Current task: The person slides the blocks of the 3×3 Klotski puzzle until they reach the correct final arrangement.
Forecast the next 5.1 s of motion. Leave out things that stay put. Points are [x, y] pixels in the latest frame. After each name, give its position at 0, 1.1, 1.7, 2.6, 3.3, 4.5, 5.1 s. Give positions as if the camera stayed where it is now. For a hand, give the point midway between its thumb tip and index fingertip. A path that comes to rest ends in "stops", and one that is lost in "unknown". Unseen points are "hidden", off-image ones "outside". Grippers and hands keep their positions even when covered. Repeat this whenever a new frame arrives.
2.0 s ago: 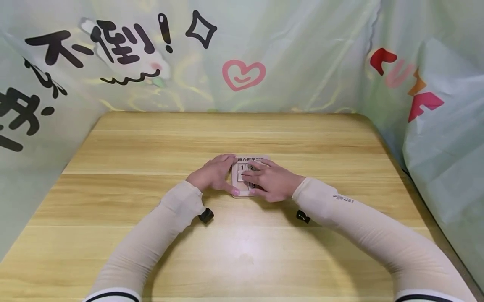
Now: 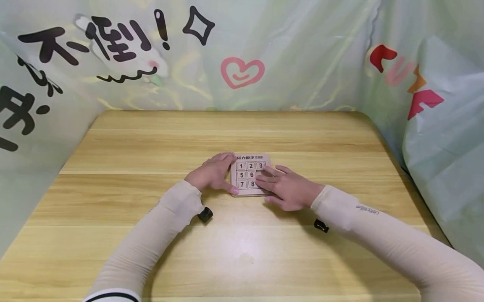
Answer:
number 4 puzzle tile: [262, 180] [261, 174] [257, 174] [251, 175] [251, 175] [251, 175] hidden
number 8 puzzle tile: [253, 184] [262, 183] hidden hidden [262, 180] hidden hidden
right hand: [264, 191] [270, 193] [258, 185] [256, 185] [266, 190] [251, 196] [252, 189]

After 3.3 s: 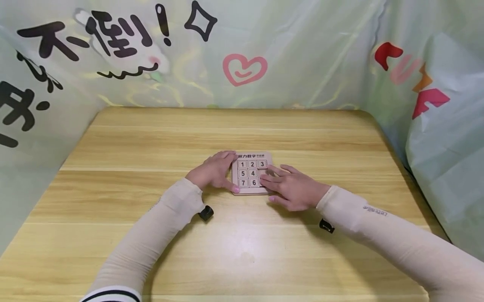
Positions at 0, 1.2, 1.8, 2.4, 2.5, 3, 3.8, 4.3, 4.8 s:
number 7 puzzle tile: [243, 183] [244, 184] [251, 183] stops
right hand: [268, 189] [253, 195] [254, 188] [250, 187] [249, 187] [253, 185] unknown

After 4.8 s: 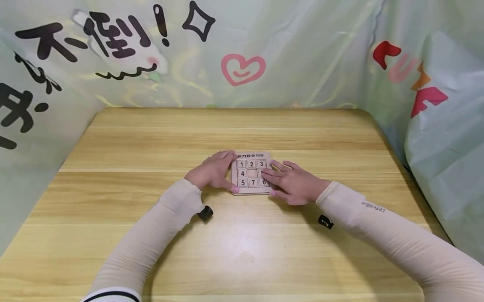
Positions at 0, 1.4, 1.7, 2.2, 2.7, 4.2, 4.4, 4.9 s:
number 5 puzzle tile: [243, 183] [243, 183] [243, 183] [243, 183] [243, 183] [246, 183] [252, 182] [253, 183]
number 8 puzzle tile: [262, 173] [262, 173] [262, 173] [258, 174] [253, 174] hidden [262, 173] hidden
right hand: [269, 184] [266, 183] [265, 183] [262, 184] [257, 183] [254, 193] [261, 192] [256, 184]

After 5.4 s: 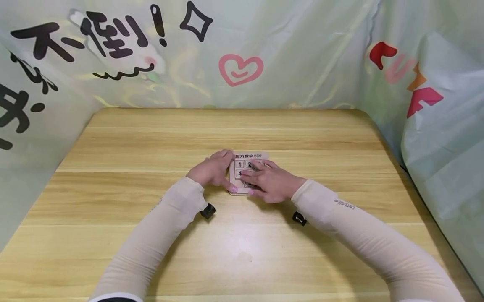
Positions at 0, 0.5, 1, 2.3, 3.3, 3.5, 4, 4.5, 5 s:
number 5 puzzle tile: [250, 184] [250, 184] [250, 184] [250, 184] [250, 184] [251, 183] [256, 183] [259, 182] [251, 182]
number 6 puzzle tile: [261, 182] [261, 182] [261, 182] [261, 182] [260, 173] stops
right hand: [249, 185] [256, 184] [246, 189] [264, 183] [263, 184] [260, 192] [259, 191] [262, 189] [262, 184]

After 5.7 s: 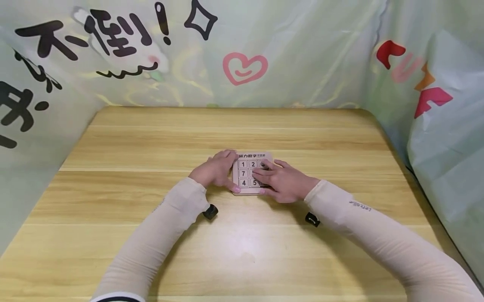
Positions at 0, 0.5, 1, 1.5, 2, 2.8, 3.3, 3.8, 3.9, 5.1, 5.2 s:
number 4 puzzle tile: [244, 183] [244, 183] [244, 183] [244, 183] [244, 183] [244, 183] [244, 183] [244, 183] [244, 183] [255, 183] [255, 182]
number 5 puzzle tile: [255, 183] [255, 183] [255, 183] [255, 183] [254, 174] [254, 173] [254, 173] [260, 173] [264, 173] stops
number 8 puzzle tile: [254, 174] [254, 174] [254, 173] [264, 173] [264, 173] [264, 173] [265, 182] [265, 182] [265, 182] hidden hidden
right hand: [261, 183] [260, 184] [264, 187] [269, 182] [263, 186] [261, 193] [271, 192] [266, 182] [271, 182] [263, 191] [263, 190]

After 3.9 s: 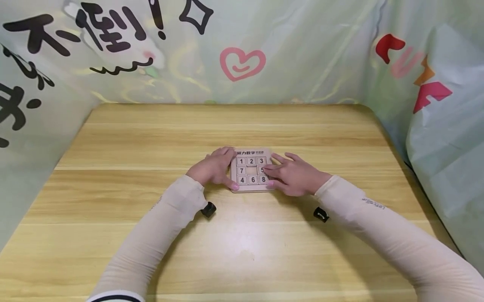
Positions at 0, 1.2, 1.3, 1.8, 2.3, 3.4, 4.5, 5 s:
number 4 puzzle tile: [242, 180] [253, 180] [253, 180] [253, 180] [253, 180] [252, 173] hidden [252, 171]
number 6 puzzle tile: [253, 180] [253, 180] [253, 180] [252, 174] [252, 171] [242, 171] [242, 173] [242, 180]
number 7 puzzle tile: [241, 170] [241, 170] [241, 170] [243, 174] [247, 180] stops
right hand: [269, 179] [261, 188] [262, 187] [250, 185] [259, 181] [257, 183] [249, 184] [254, 181]

